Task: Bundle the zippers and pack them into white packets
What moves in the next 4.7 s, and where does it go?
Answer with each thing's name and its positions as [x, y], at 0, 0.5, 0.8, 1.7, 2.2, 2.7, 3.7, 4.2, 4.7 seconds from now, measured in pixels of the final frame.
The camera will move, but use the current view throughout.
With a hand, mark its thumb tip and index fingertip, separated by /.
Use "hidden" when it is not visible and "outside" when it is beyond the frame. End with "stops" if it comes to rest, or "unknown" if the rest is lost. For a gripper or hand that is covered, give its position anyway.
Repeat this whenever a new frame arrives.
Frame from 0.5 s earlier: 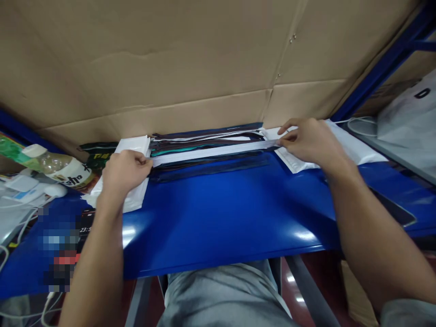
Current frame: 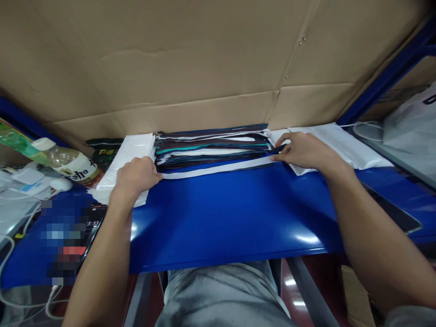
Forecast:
dark brown zipper: [213, 142] [213, 142] [212, 142] [212, 146] [224, 148] [224, 141] [220, 166] [218, 166] [215, 168]
left hand: [163, 175]/[153, 175] [163, 140]/[161, 135] [164, 136]/[166, 135] [206, 162]/[201, 172] [220, 173]/[217, 180] [174, 152]/[170, 158] [211, 169]/[210, 174] [161, 173]/[156, 175] [165, 160]/[156, 162]
right hand: [272, 157]/[277, 150] [258, 156]/[266, 156] [254, 159]/[261, 159] [222, 176]/[225, 177] [224, 174]/[225, 179] unknown

